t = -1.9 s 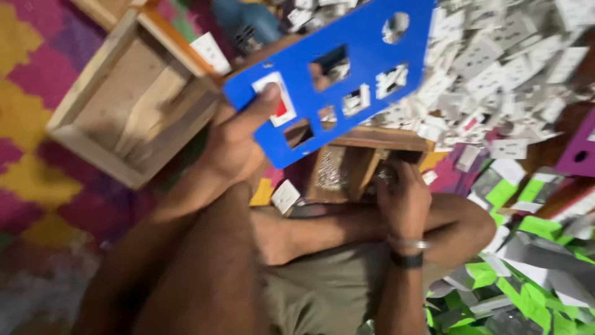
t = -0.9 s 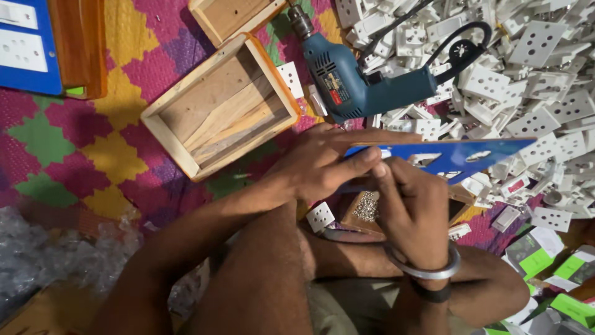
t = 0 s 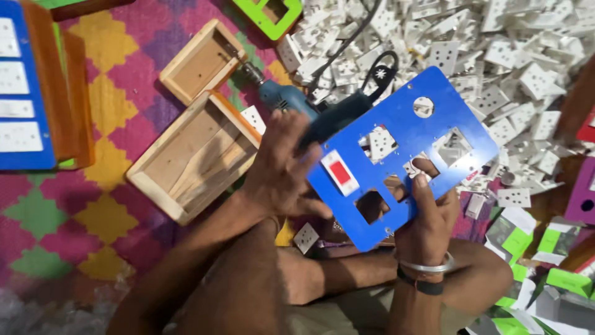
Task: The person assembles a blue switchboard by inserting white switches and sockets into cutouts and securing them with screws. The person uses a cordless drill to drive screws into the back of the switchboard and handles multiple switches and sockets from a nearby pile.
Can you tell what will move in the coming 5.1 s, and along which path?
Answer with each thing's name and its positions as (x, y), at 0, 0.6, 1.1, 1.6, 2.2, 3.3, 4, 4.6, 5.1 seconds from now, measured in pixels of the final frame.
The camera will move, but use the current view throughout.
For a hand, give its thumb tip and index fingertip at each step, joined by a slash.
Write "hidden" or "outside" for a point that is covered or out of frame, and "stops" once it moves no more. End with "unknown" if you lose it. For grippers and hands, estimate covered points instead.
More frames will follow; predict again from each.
blue switchboard panel with red indicator: (402, 158) (370, 112) (367, 99) (370, 101) (353, 90) (401, 129) (391, 123) (384, 123) (389, 131)
left hand: (323, 215)/(313, 153) (311, 157)/(318, 144) (316, 155)/(321, 142) (319, 162)/(324, 146) (310, 152)/(315, 136) (330, 176)/(321, 178) (327, 171)/(324, 172) (323, 175)/(322, 172) (322, 177)/(328, 164)
right hand: (421, 179)/(419, 162) (373, 202)/(379, 211) (341, 212)/(347, 208) (342, 164)/(341, 164) (316, 188)/(330, 161) (351, 174)/(357, 168) (347, 159)/(351, 152) (350, 156)/(354, 152) (378, 147)/(370, 150)

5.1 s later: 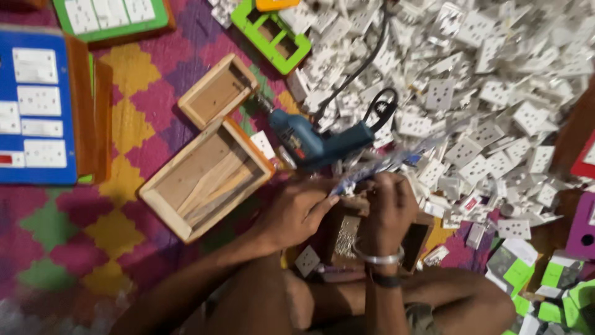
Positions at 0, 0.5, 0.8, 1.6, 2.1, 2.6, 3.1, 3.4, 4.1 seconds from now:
blue switchboard panel with red indicator: (395, 160) (361, 186) (297, 164) (297, 166) (292, 167) (315, 171) (314, 169) (339, 181) (311, 180)
white rocker switch: hidden hidden hidden hidden hidden hidden hidden (329, 178) (293, 170)
left hand: (331, 201)/(337, 189) (279, 157)/(308, 144) (218, 151)/(263, 145) (213, 156)/(256, 147) (206, 159)/(252, 151) (235, 159)/(278, 152) (241, 156)/(281, 148) (278, 161)/(307, 157) (233, 148)/(278, 147)
right hand: (385, 175)/(377, 177) (353, 223)/(356, 205) (438, 173)/(434, 164) (438, 131)/(450, 94) (398, 136)/(405, 131) (383, 126)/(393, 126) (405, 133)/(414, 118) (333, 192)/(341, 176) (389, 112)/(388, 105)

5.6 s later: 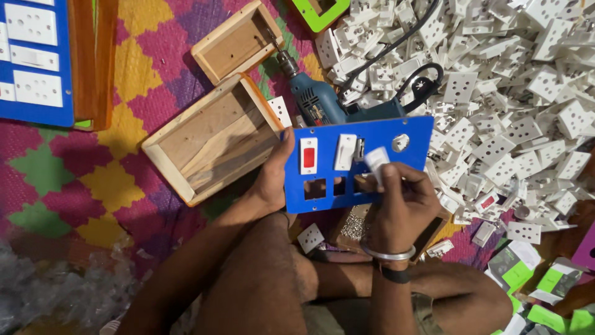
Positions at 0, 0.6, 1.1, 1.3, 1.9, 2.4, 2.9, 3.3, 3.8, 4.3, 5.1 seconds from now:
blue switchboard panel with red indicator: (358, 163) (355, 172) (360, 174) (360, 172) (363, 173) (367, 180) (367, 181) (365, 183) (364, 182) (357, 176) (350, 195)
white rocker switch: (345, 152) (346, 160) (351, 162) (351, 159) (349, 160) (358, 169) (356, 171) (352, 173) (351, 171) (347, 164) (358, 187)
white rocker switch: (377, 164) (363, 157) (370, 156) (368, 153) (366, 160) (375, 170) (374, 170) (369, 172) (369, 171) (363, 163) (374, 187)
left hand: (286, 130)/(330, 135) (289, 133)/(334, 142) (295, 137)/(336, 140) (296, 139)/(336, 141) (290, 133)/(329, 141) (305, 142)/(343, 147) (301, 143)/(346, 152) (291, 143)/(345, 154) (291, 144)/(338, 149) (291, 136)/(333, 142) (315, 172)/(349, 173)
right hand: (390, 166)/(391, 165) (365, 163)/(373, 161) (368, 158)/(378, 158) (366, 155)/(377, 152) (400, 235)/(400, 234) (369, 199)/(371, 201) (371, 194)/(366, 196) (366, 191)/(368, 205) (378, 201)/(377, 207) (402, 238)/(407, 233) (383, 186)/(407, 180)

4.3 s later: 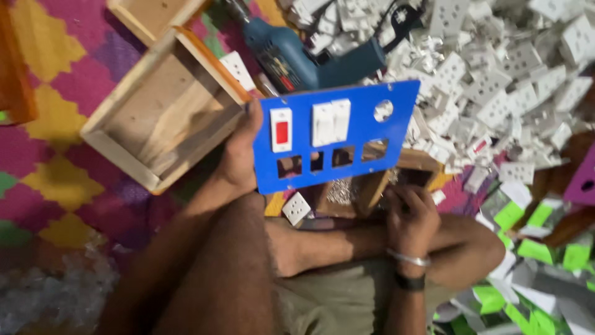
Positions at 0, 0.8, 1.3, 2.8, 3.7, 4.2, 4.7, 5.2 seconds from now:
blue switchboard panel with red indicator: (335, 136) (329, 159) (336, 163) (340, 144) (340, 149) (341, 155) (335, 155) (338, 135)
white rocker switch: (323, 124) (336, 150) (339, 156) (334, 133) (334, 142) (334, 146) (332, 144) (316, 120)
white rocker switch: (340, 120) (354, 148) (358, 154) (352, 132) (350, 141) (348, 148) (347, 146) (336, 118)
left hand: (250, 98)/(304, 99) (282, 139)/(325, 133) (292, 144)/(329, 135) (278, 109)/(316, 111) (285, 118)/(325, 122) (288, 128)/(320, 129) (288, 122)/(317, 131) (236, 93)/(292, 99)
right hand: (393, 194)/(398, 189) (366, 144)/(392, 133) (366, 148)/(385, 132) (390, 169)/(392, 170) (350, 137)/(357, 128) (343, 141)/(363, 125) (339, 133)/(353, 118) (393, 186)/(399, 185)

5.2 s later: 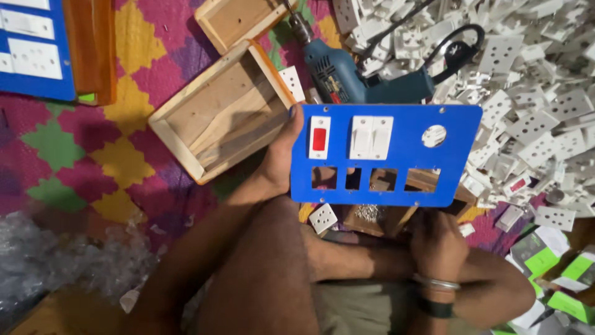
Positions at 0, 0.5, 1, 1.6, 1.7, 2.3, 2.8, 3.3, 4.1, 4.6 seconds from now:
blue switchboard panel with red indicator: (381, 154) (379, 156) (378, 159) (378, 160) (381, 162) (410, 158) (394, 123) (393, 106) (417, 134) (416, 136)
white rocker switch: (362, 138) (365, 143) (368, 147) (366, 150) (371, 152) (371, 143) (367, 145) (364, 147) (371, 164) (370, 161)
white rocker switch: (381, 138) (384, 144) (387, 146) (386, 150) (391, 151) (389, 139) (384, 138) (380, 136) hidden hidden
left hand: (293, 103)/(341, 115) (305, 117)/(352, 121) (315, 122)/(350, 126) (309, 130)/(356, 131) (317, 128)/(357, 128) (357, 198)/(387, 153) (341, 171)/(372, 140) (333, 156)/(359, 142) (346, 183)/(378, 156) (344, 180)/(378, 156)
right hand: (423, 213)/(429, 213) (427, 217)/(433, 217) (372, 178)/(372, 166) (366, 170)/(371, 185) (372, 174)/(376, 194) (440, 192)/(459, 172) (420, 199)/(417, 195) (370, 205)/(372, 200) (399, 162)/(404, 156) (403, 151)/(407, 156)

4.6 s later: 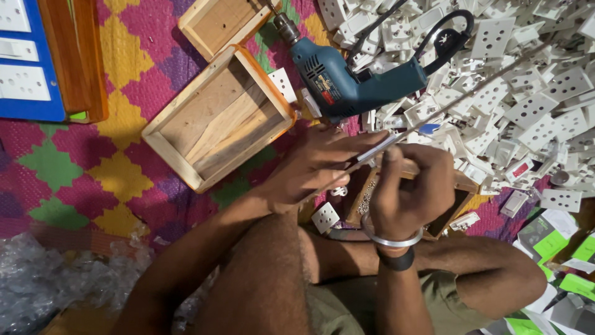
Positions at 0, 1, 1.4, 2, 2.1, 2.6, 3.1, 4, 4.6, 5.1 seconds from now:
blue switchboard panel with red indicator: (414, 128) (402, 109) (377, 105) (394, 112) (394, 112) (391, 104) (386, 102) (363, 93) (372, 99) (388, 102)
white rocker switch: (369, 157) (368, 152) (361, 145) (367, 154) (367, 154) (367, 150) (366, 151) (357, 136) (362, 139) (367, 144)
white rocker switch: hidden (384, 140) (377, 133) (383, 143) (384, 143) (382, 138) (382, 139) (372, 123) (376, 128) (382, 133)
left hand: (344, 178)/(377, 151) (331, 167)/(357, 145) (319, 151)/(348, 134) (328, 161)/(354, 151) (328, 161)/(354, 151) (330, 155)/(357, 145) (324, 148)/(360, 126) (309, 128)/(344, 127) (324, 141)/(349, 131) (331, 150)/(355, 140)
right hand: (402, 145)/(406, 149) (428, 161)/(431, 165) (373, 202)/(372, 197) (411, 167)/(407, 166) (406, 155)/(402, 155) (396, 151)/(399, 150) (394, 148)/(404, 156) (363, 182)/(381, 148) (371, 204)/(370, 197) (385, 186)/(388, 181)

